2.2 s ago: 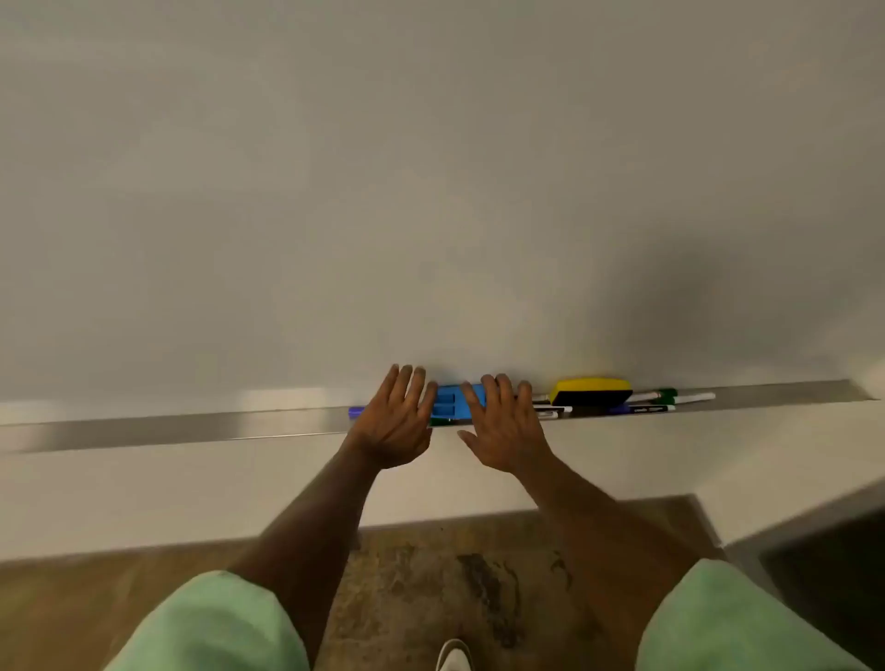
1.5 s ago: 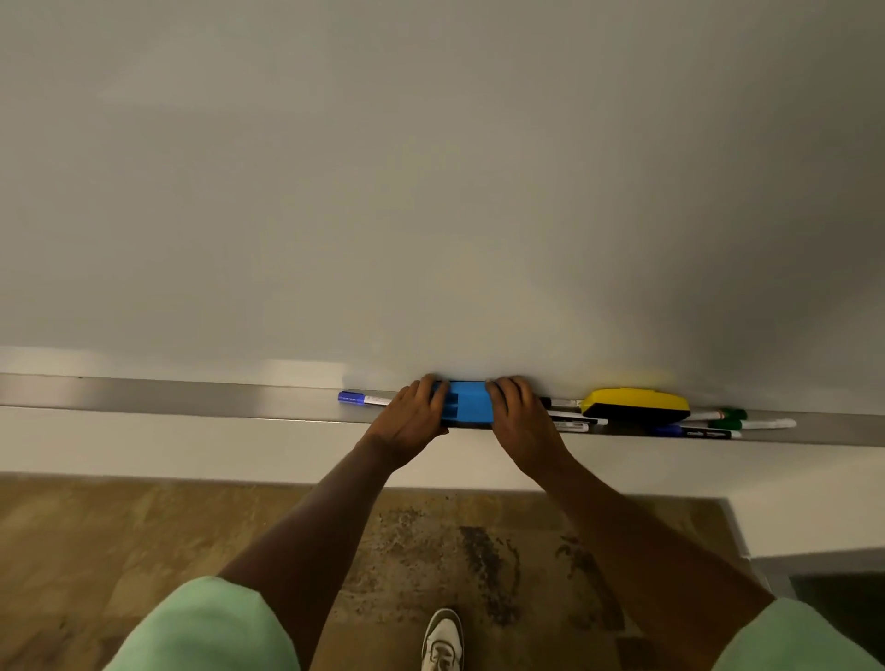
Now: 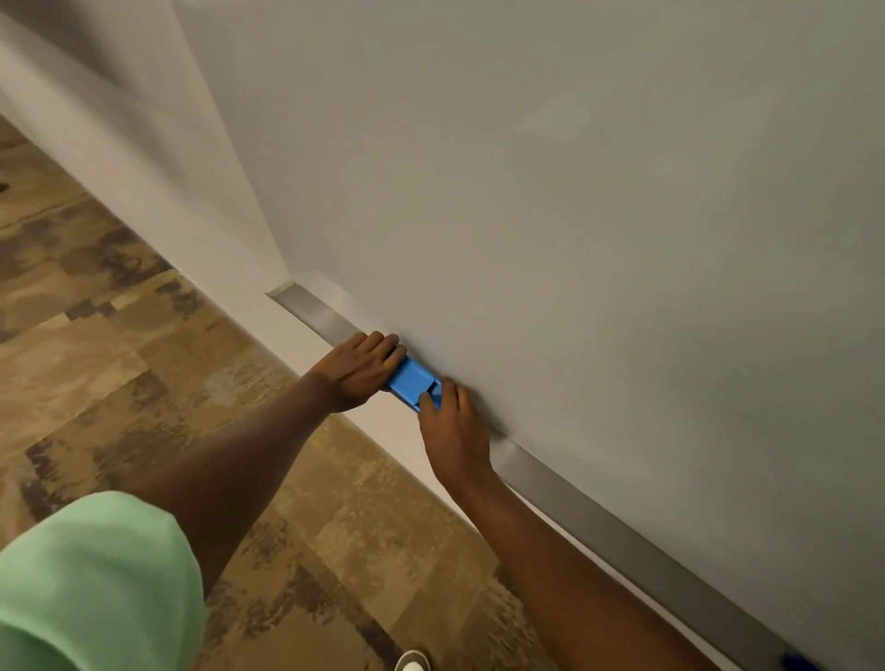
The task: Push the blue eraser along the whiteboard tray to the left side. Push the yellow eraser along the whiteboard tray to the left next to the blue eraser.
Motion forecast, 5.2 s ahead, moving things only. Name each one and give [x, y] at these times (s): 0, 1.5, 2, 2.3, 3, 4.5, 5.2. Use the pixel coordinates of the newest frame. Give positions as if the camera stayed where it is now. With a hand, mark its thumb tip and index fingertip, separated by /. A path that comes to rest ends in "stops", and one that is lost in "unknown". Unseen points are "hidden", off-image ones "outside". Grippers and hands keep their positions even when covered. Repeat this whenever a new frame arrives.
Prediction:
blue eraser: [413, 382] [385, 359] stops
yellow eraser: outside outside outside outside outside [691, 570] [469, 421]
left hand: [376, 389]/[390, 354] [469, 429]/[448, 380] outside/[840, 651] outside outside [706, 640]/[700, 639] [416, 427]/[426, 418]
right hand: [423, 429]/[428, 406] [479, 444]/[488, 451] outside outside outside outside [486, 465]/[505, 453]

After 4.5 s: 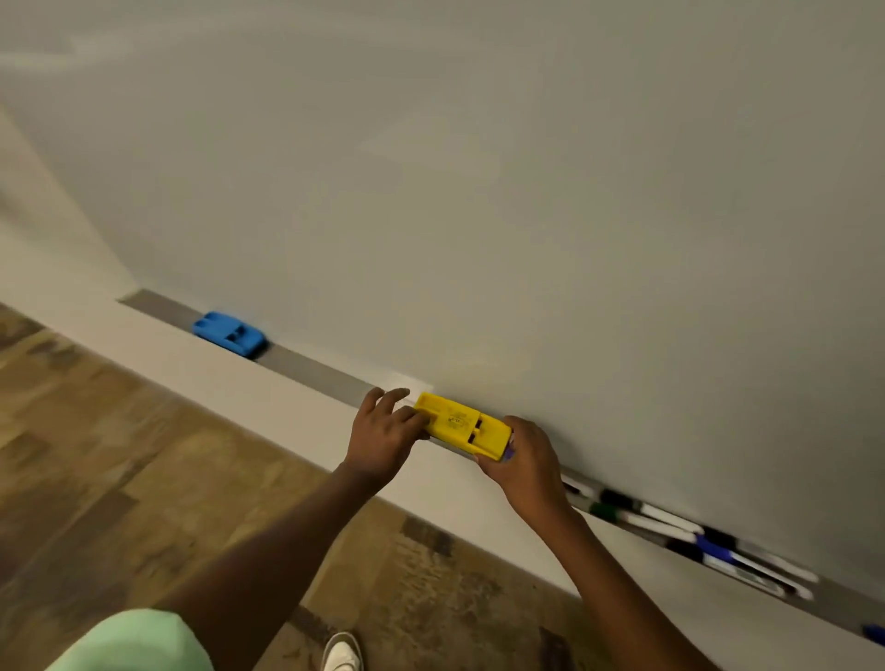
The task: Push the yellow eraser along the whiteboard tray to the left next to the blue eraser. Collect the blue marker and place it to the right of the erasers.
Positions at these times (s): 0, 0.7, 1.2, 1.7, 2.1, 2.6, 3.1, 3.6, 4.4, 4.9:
yellow eraser: [463, 425] [312, 372] [307, 375] [291, 373] [275, 361] [275, 361] [275, 361] [275, 361] hidden hidden
blue-capped marker: [539, 466] [539, 466] [539, 466] [539, 466] [539, 466] [539, 466] [539, 466] [548, 461] [604, 482] [667, 518]
left hand: [422, 432]/[414, 429] [240, 365]/[247, 356] [234, 365]/[244, 354] [256, 352]/[250, 352] [323, 373]/[313, 353] [512, 473]/[497, 441] [543, 504]/[517, 481] [560, 471]/[525, 444] [624, 469]/[621, 467] [671, 504]/[679, 499]
right hand: [475, 459]/[495, 434] [293, 376]/[307, 365] [285, 381]/[293, 376] [290, 380]/[305, 376] [361, 386]/[373, 390] [577, 498]/[578, 485] [570, 515]/[574, 507] [577, 474]/[577, 474] [639, 510]/[649, 497] [791, 586]/[785, 580]

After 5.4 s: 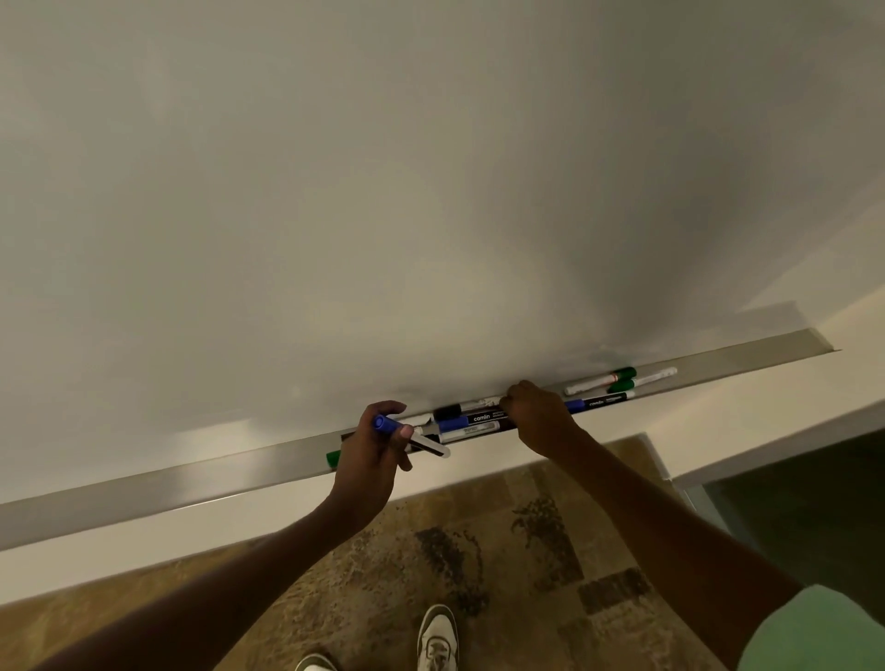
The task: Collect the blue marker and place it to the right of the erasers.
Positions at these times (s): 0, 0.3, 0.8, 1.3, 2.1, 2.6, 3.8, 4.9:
blue-capped marker: [413, 437] [423, 436] [453, 429] [459, 425] [465, 430] [462, 438] [285, 482] outside
blue-capped marker: [478, 418] [480, 412] [452, 410] [457, 406] [464, 411] [461, 416] [273, 458] outside
blue-capped marker: [600, 401] [600, 401] [600, 401] [600, 401] [592, 404] [528, 391] [293, 443] outside
left hand: [402, 426]/[404, 412] [413, 423]/[414, 409] [440, 414]/[440, 396] [447, 399]/[447, 393] [455, 403]/[453, 395] [450, 405]/[446, 400] [258, 436]/[260, 447] outside
right hand: [523, 417]/[516, 414] [526, 425]/[515, 410] [479, 432]/[474, 412] [535, 411]/[520, 405] [596, 407]/[594, 398] [527, 401]/[524, 397] [275, 498]/[273, 466] outside

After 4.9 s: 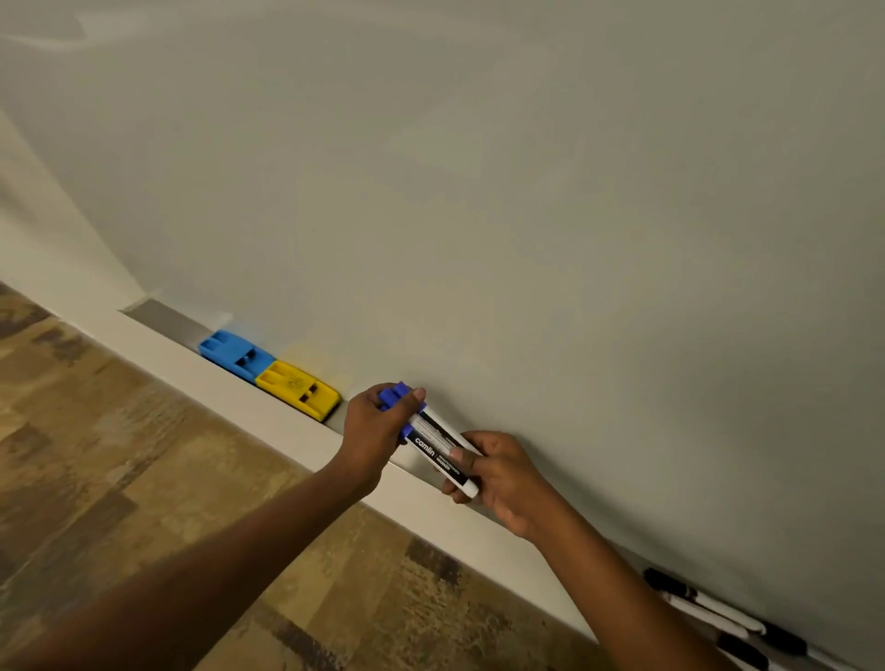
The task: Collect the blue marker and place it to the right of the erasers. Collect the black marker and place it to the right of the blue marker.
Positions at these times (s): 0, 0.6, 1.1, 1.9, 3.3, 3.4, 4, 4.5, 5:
blue-capped marker: [434, 441] [380, 425] [373, 428] [360, 424] stops
blue-capped marker: [434, 452] [376, 434] [370, 439] [354, 433] stops
blue-capped marker: [441, 426] [384, 413] [376, 418] [368, 416] stops
black-capped marker: [702, 600] [702, 600] [702, 600] [702, 600] [702, 600] [702, 600] [702, 600] [702, 600] [721, 601]
left hand: [421, 391]/[415, 404] [360, 383]/[343, 388] [340, 436]/[335, 412] [334, 457]/[339, 412] [456, 483]/[449, 453] [488, 501]/[483, 469] [654, 614]/[631, 564] [680, 644]/[666, 584] [708, 629]/[677, 577]
right hand: [445, 449]/[434, 448] [399, 429]/[390, 431] [382, 427]/[379, 429] [364, 422]/[407, 434] [509, 482]/[513, 468] [551, 501]/[552, 486] [756, 602]/[751, 593] [769, 651]/[759, 650] outside

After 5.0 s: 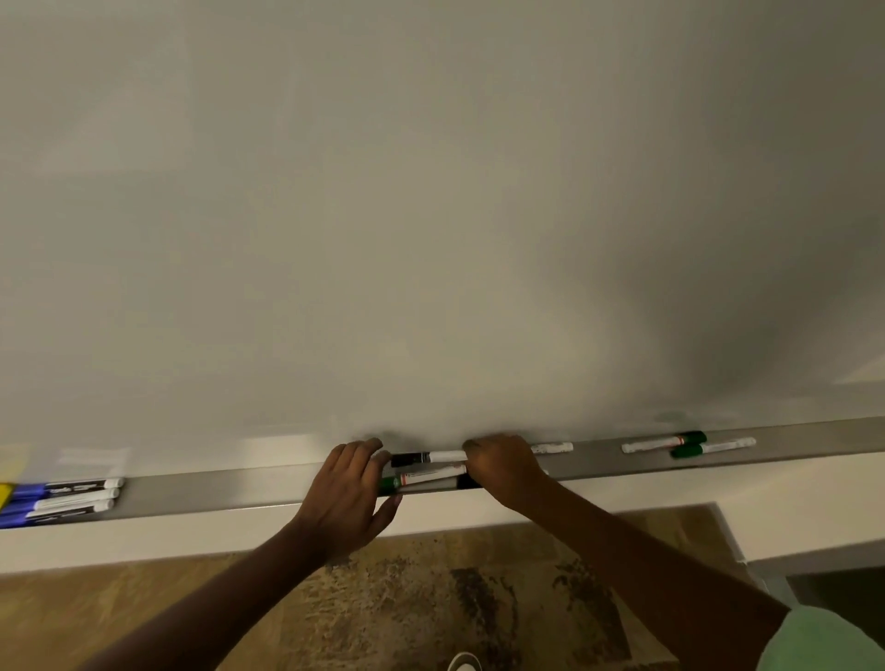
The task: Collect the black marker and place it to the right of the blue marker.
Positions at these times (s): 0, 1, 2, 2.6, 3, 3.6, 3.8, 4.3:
black-capped marker: [431, 457] [404, 445] [408, 450] [420, 461] [426, 463] [432, 462] [431, 457] [420, 449]
black-capped marker: [469, 481] [469, 481] [502, 477] [442, 458] [443, 461] [449, 462] [448, 457] [437, 447]
black-capped marker: [545, 448] [545, 448] [545, 448] [545, 448] [545, 448] [545, 448] [521, 449] [513, 450]
left hand: [402, 488]/[385, 460] [420, 454]/[423, 449] [424, 453]/[424, 456] [437, 466]/[425, 484] [449, 474]/[438, 479] [453, 470]/[441, 482] [448, 467]/[441, 474] [437, 457]/[421, 471]
right hand: [485, 491]/[487, 480] [484, 461]/[483, 463] [526, 500]/[526, 485] [446, 489]/[451, 472] [444, 490]/[446, 473] [530, 452]/[529, 440] [549, 465]/[544, 461] [552, 502]/[548, 487]

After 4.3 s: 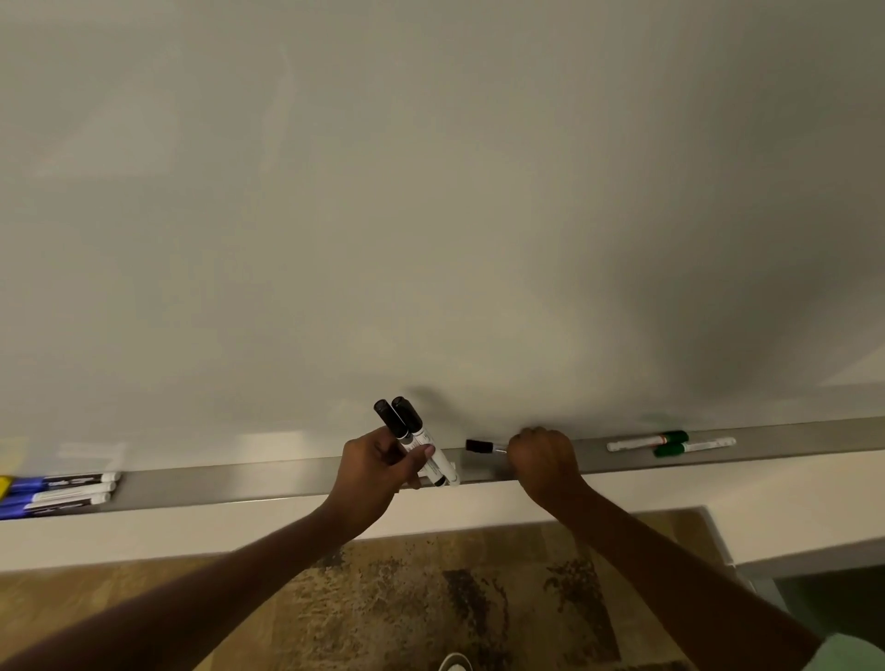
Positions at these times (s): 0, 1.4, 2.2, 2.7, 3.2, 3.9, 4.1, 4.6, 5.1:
black-capped marker: [409, 443] [320, 437] [195, 474] [146, 486] [173, 498] stops
black-capped marker: [426, 441] [326, 434] [189, 465] [135, 475] [161, 486] [167, 483] [162, 486] [172, 484] [172, 484]
black-capped marker: [502, 448] [326, 426] [185, 447] [139, 458] [171, 472] [187, 469] [185, 471] [198, 468] [198, 468]
left hand: [425, 451]/[409, 463] [327, 440]/[319, 452] [165, 433]/[182, 442] [106, 444]/[113, 459] [67, 501]/[58, 504] [129, 528]/[119, 474] [131, 533]/[123, 479] [133, 533]/[124, 476] [148, 504]/[148, 481]
right hand: [537, 497]/[534, 482] [323, 468]/[318, 456] [198, 476]/[187, 477] [150, 474]/[141, 479] [170, 484]/[173, 485] [184, 478]/[221, 463] [172, 484]/[208, 474] [157, 484]/[207, 465] [214, 489]/[221, 465]

